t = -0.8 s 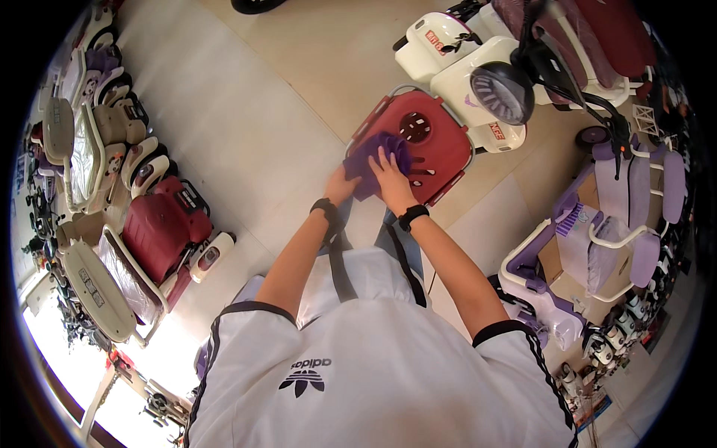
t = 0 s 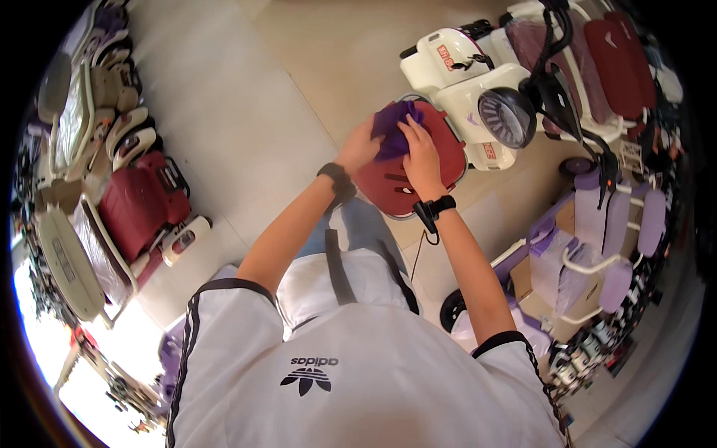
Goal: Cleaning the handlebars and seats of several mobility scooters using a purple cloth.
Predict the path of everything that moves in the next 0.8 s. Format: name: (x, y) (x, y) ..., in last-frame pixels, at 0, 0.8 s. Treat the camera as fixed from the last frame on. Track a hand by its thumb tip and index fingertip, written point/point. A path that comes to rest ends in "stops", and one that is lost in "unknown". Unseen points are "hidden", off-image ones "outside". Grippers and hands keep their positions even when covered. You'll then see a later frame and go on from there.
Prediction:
purple cloth: (394, 128) (387, 199)
left hand: (380, 135)/(380, 115) (377, 206)/(378, 183)
right hand: (408, 149)/(399, 121) (400, 215)/(390, 187)

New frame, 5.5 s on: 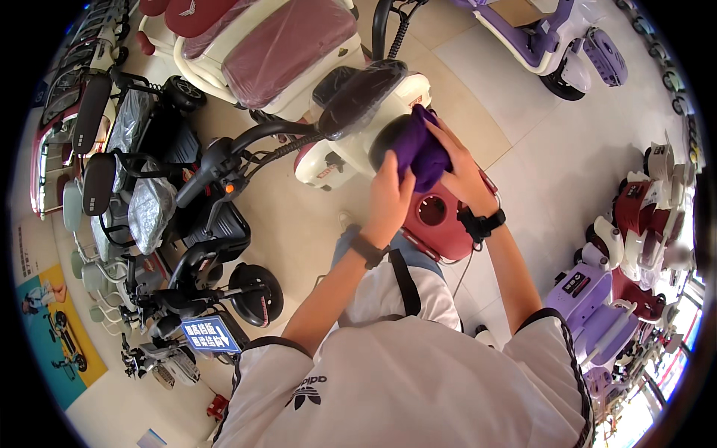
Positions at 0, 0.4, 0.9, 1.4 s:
purple cloth: (421, 149) (388, 154) (335, 228) (320, 222)
left hand: (410, 166)/(402, 154) (363, 178)/(357, 161) (323, 222)/(321, 215) (321, 230)/(314, 217)
right hand: (432, 163)/(429, 120) (388, 173)/(371, 137) (350, 226)/(337, 215) (328, 247)/(321, 192)

